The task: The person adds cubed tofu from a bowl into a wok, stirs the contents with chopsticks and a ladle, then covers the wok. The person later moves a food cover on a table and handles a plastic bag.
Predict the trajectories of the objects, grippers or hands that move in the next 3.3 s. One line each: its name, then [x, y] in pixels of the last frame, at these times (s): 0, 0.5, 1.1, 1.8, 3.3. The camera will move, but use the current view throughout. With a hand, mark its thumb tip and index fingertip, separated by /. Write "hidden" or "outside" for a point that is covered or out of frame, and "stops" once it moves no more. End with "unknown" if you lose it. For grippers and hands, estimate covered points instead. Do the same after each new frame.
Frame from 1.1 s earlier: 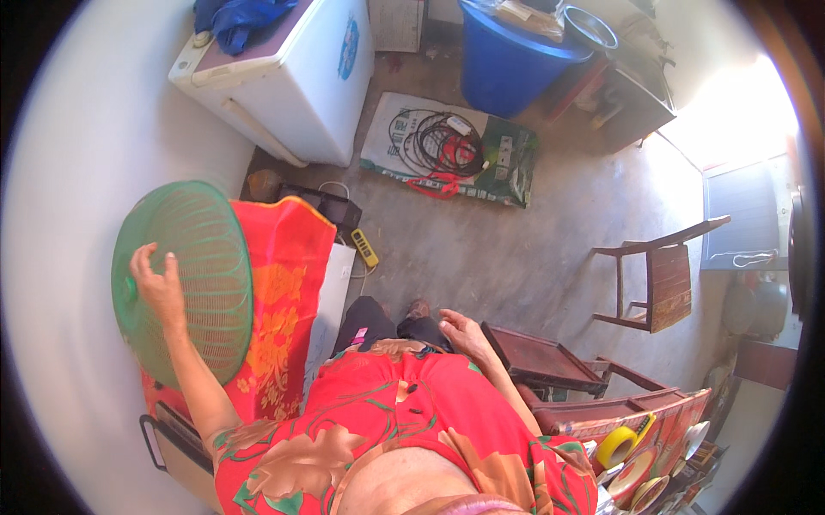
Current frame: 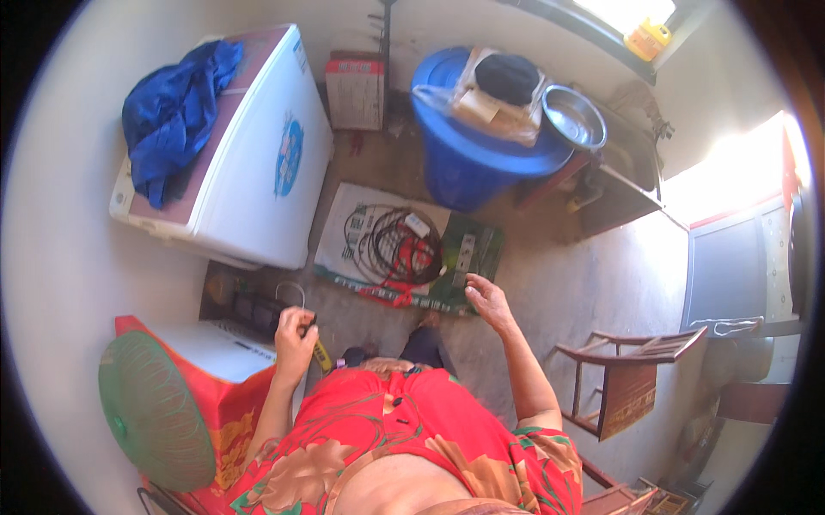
dark navy cap: [507, 77] [507, 77] [501, 74] [431, 89] [371, 288]
folded checked cloth: [482, 80] [482, 80] [482, 80] [482, 80] [504, 83]
left hand: [314, 330]/[311, 319] [358, 322]/[356, 312] [343, 332]/[341, 326] [357, 242]/[354, 237] [347, 293]/[347, 291]
right hand: [467, 290]/[469, 276] [520, 179]/[527, 164] [516, 93]/[533, 77] [475, 102]/[472, 90] [527, 78]/[533, 75]

